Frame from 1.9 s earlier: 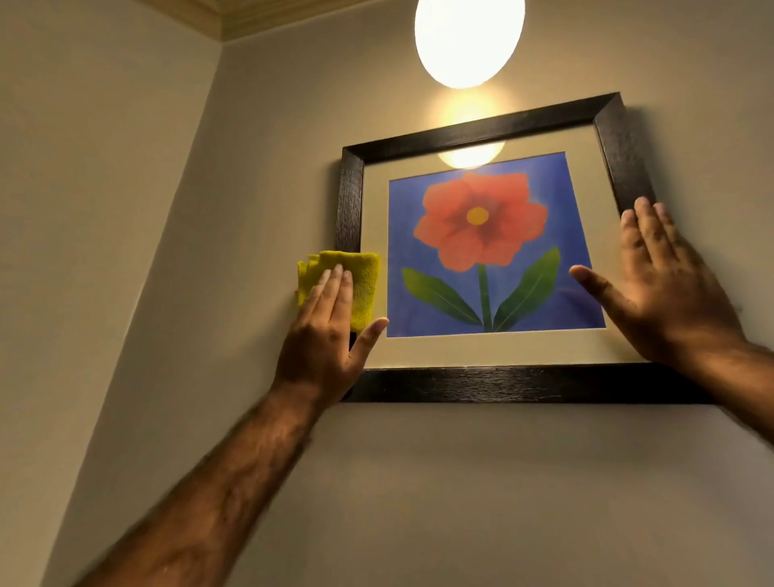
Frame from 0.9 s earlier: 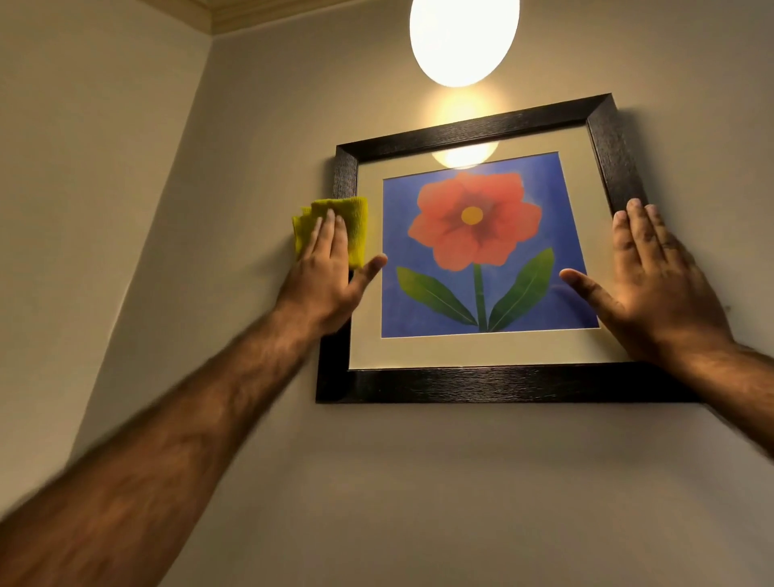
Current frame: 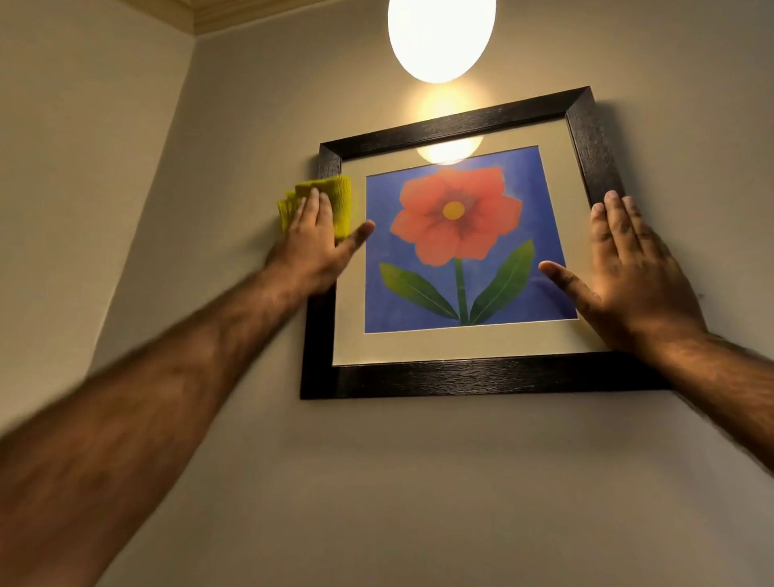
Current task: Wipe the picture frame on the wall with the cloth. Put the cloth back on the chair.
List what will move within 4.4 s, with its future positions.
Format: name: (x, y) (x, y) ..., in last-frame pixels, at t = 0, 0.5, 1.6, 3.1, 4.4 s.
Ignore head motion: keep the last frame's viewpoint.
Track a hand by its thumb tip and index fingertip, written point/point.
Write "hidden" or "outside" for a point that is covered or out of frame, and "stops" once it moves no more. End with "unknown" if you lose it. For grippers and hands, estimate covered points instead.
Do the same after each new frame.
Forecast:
folded yellow cloth: (316, 209) (313, 230) (310, 319) outside hidden
left hand: (368, 225)/(317, 196) (368, 263)/(317, 222) (314, 301)/(295, 297) outside unknown
right hand: (550, 264)/(608, 203) (549, 265)/(608, 206) (551, 271)/(609, 212) outside unknown

